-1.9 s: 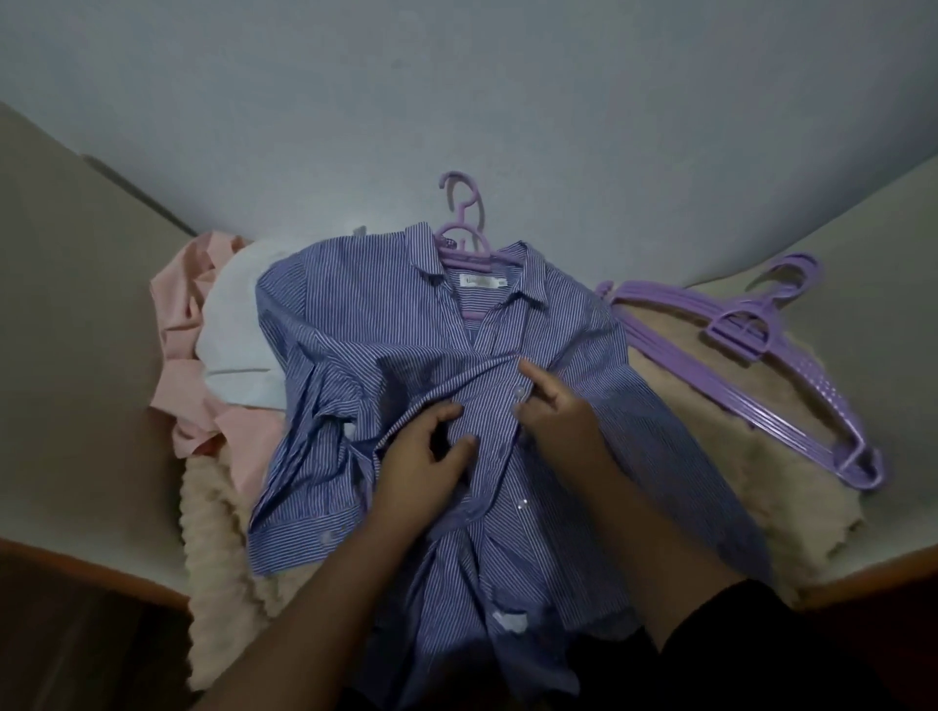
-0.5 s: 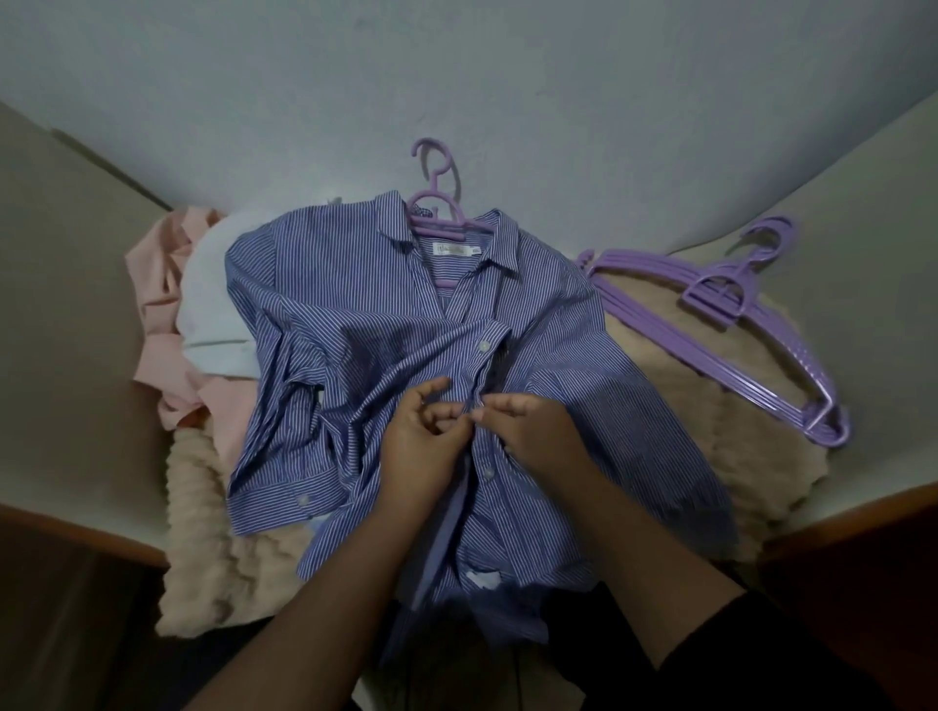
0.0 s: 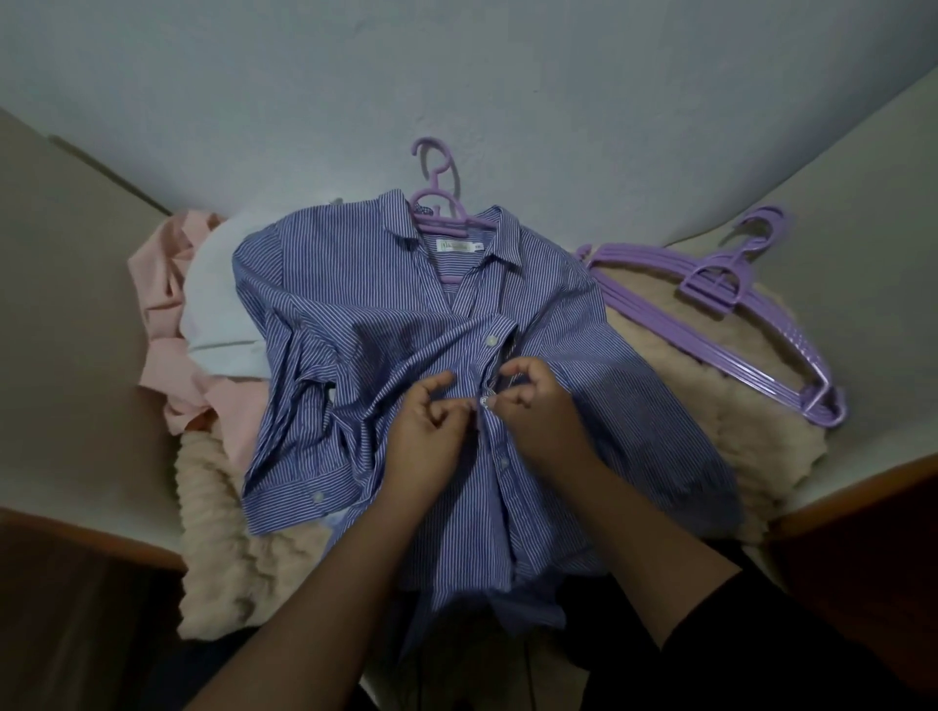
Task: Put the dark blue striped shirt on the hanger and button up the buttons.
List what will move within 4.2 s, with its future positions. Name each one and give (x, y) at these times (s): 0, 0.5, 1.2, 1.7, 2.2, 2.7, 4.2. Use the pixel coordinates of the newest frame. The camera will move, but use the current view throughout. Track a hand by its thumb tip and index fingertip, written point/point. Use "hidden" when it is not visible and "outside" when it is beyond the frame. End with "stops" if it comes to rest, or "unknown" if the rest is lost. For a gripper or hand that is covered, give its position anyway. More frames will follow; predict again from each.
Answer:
dark blue striped shirt: (451, 381) (435, 394) (435, 392) (439, 398) (440, 413) (444, 450) (449, 451)
left hand: (466, 399)/(455, 373) (467, 413)/(447, 379) (470, 411)/(450, 385) (478, 467)/(460, 439) (462, 452)/(452, 429) (469, 487)/(496, 474) (474, 542)/(453, 506)
right hand: (488, 397)/(499, 376) (489, 410)/(480, 407) (483, 400)/(474, 397) (493, 429)/(500, 405) (466, 469)/(474, 447) (465, 482)/(467, 482) (495, 538)/(493, 547)

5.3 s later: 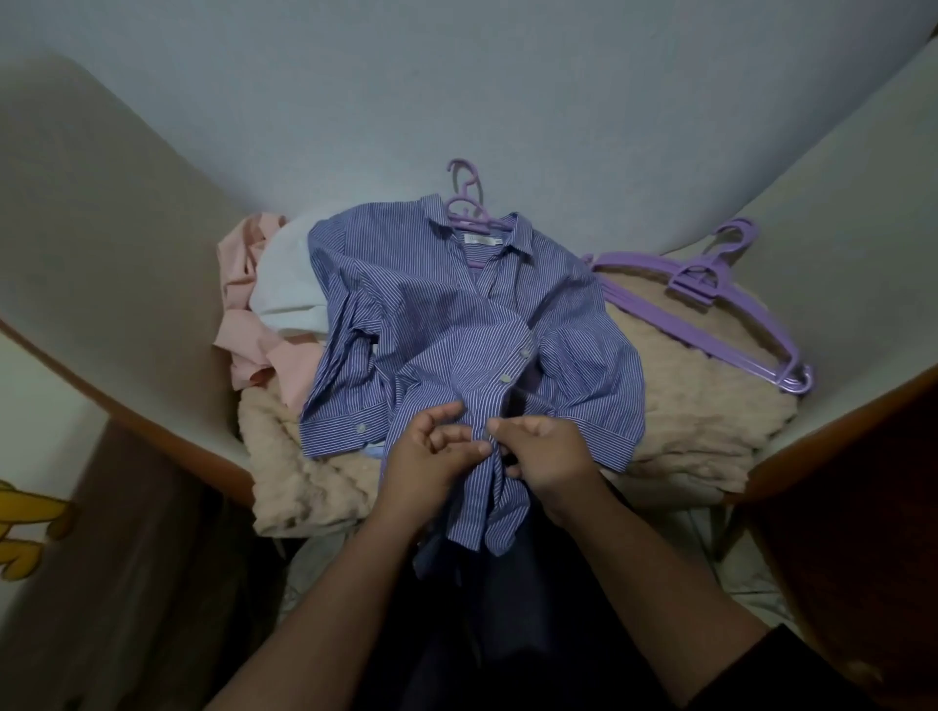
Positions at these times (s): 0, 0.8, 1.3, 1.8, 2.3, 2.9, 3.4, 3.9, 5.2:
dark blue striped shirt: (469, 352) (469, 339) (466, 317) (461, 314) (465, 291) (446, 160) outside outside outside
purple plastic hanger: (467, 220) (467, 220) (467, 220) (465, 213) (483, 168) outside outside outside outside
left hand: (486, 451)/(466, 407) (471, 412)/(460, 389) (472, 250)/(460, 227) (453, 214)/(440, 183) (411, 174)/(419, 133) outside outside outside unknown
right hand: (486, 418)/(484, 433) (482, 405)/(483, 405) (498, 258)/(501, 254) (472, 224)/(478, 194) (482, 182)/(500, 127) outside outside outside outside

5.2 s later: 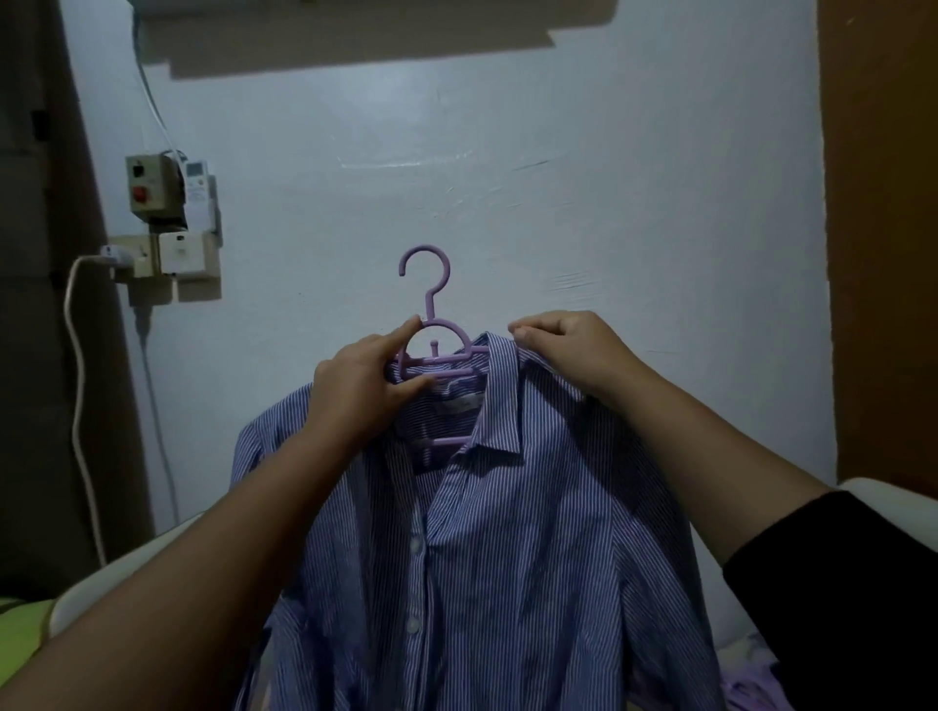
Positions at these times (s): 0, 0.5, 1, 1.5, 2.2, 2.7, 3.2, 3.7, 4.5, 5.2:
dark blue striped shirt: (469, 557) (464, 556) (475, 542) (453, 551) (461, 552) (470, 554) (457, 560) (419, 585) (253, 611) (223, 710)
purple plastic hanger: (435, 362) (452, 359) (473, 346) (448, 348) (465, 350) (470, 351) (433, 356) (388, 367) (158, 435) (135, 529)
left hand: (432, 372)/(417, 309) (442, 374)/(416, 308) (369, 341)/(372, 358) (332, 343)/(324, 383) (313, 341)/(312, 385) (343, 347)/(345, 368) (440, 385)/(412, 302) (380, 384)/(363, 311) (160, 440)/(129, 400) (145, 528)/(137, 514)
right hand: (513, 331)/(507, 323) (458, 369)/(469, 302) (483, 359)/(493, 299) (460, 360)/(466, 301) (477, 363)/(480, 302) (481, 363)/(486, 300) (448, 362)/(453, 294) (417, 366)/(434, 301) (265, 498)/(292, 454) (187, 560)/(218, 515)

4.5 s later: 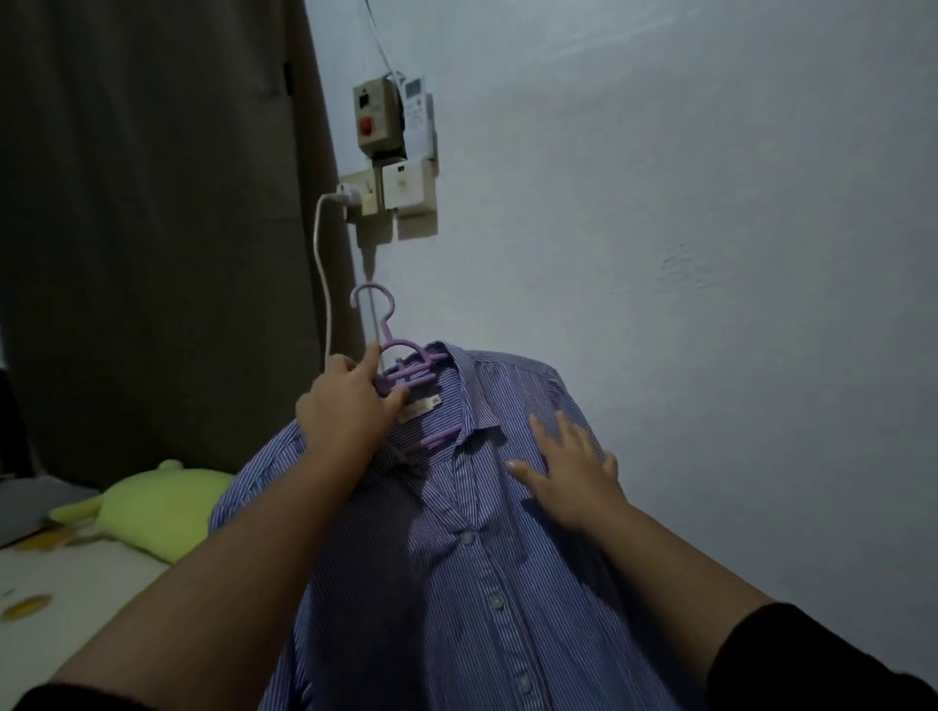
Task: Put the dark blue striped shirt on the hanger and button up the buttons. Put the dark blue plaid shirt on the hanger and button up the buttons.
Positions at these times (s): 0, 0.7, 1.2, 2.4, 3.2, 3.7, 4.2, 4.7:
dark blue striped shirt: (469, 557) (441, 637) (411, 660) stops
purple plastic hanger: (406, 374) (382, 468) (391, 479) hidden hidden hidden hidden hidden
dark blue plaid shirt: hidden (807, 685) (807, 685) outside outside outside outside outside
left hand: (404, 380)/(375, 334) (387, 466)/(379, 450) (605, 588)/(582, 533) outside/(786, 710) outside outside outside outside
right hand: (509, 458)/(531, 409) (427, 507)/(449, 464) (624, 613)/(636, 559) outside outside outside outside outside

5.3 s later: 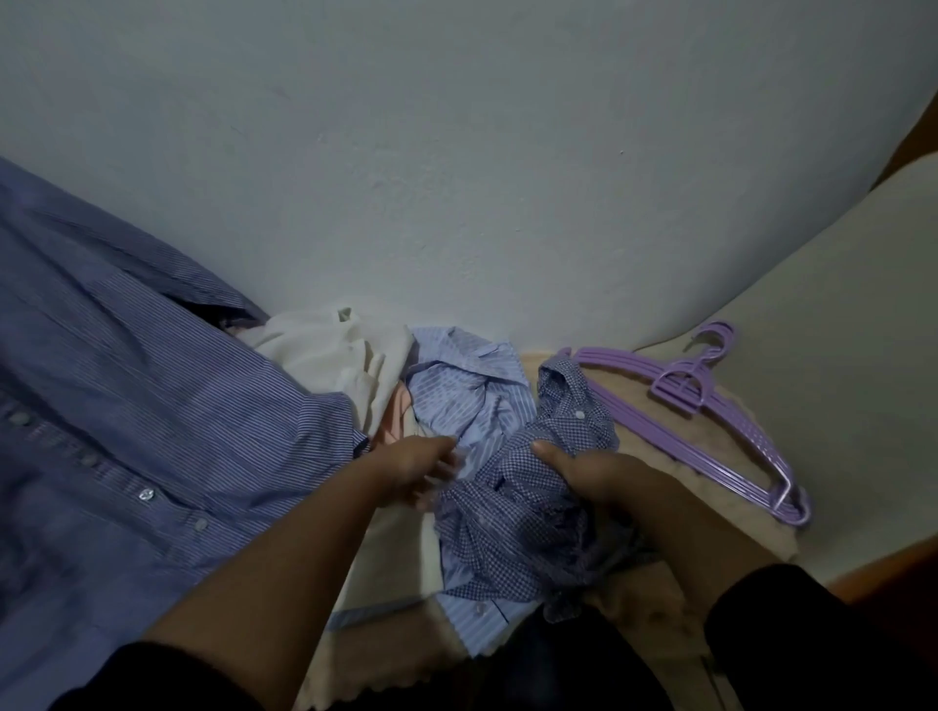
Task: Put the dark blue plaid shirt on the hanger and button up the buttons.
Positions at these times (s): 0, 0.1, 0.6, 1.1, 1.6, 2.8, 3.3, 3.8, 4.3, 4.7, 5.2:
dark blue plaid shirt: (531, 506) (540, 513) (536, 503) (543, 479) (573, 459) (711, 621) (762, 609) (634, 436) (601, 401) hidden hidden
left hand: (455, 438)/(463, 472) (460, 446)/(468, 495) (481, 398)/(489, 436) (500, 342)/(503, 343) (511, 285)/(508, 242) (598, 159)/(692, 111) (592, 207)/(680, 236) (435, 76)/(492, 7) outside unknown
right hand: (530, 440)/(574, 473) (539, 450)/(585, 486) (545, 388)/(560, 375) (573, 329)/(558, 326) (636, 287)/(624, 230) (733, 266)/(853, 245) (894, 369)/(836, 318) (824, 266)/(767, 220) outside unknown

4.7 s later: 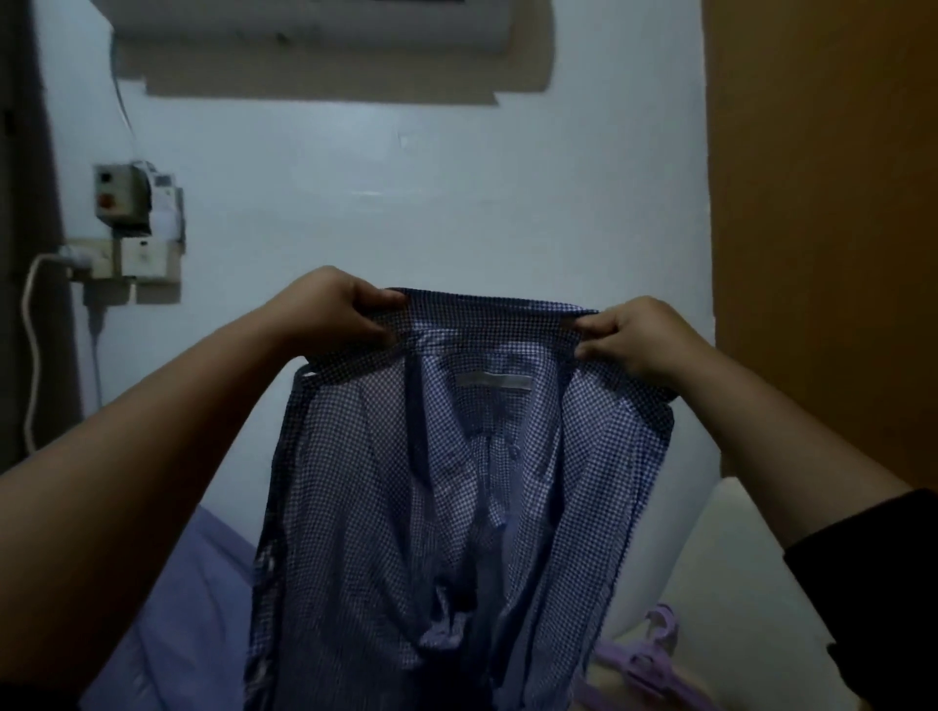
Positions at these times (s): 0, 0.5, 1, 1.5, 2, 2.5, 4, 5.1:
dark blue plaid shirt: (462, 506) (483, 429) (464, 692) outside outside outside outside outside
purple plastic hanger: (645, 671) (645, 671) (645, 671) (645, 671) (645, 671) (645, 688) outside outside
left hand: (394, 337)/(406, 296) (357, 216)/(363, 151) (380, 547)/(394, 501) (404, 661)/(412, 626) (430, 684)/(435, 664) outside/(495, 704) outside outside
right hand: (574, 351)/(568, 320) (596, 245)/(580, 190) (540, 566)/(518, 522) (529, 678)/(508, 640) (565, 691)/(563, 670) outside outside outside/(556, 688)

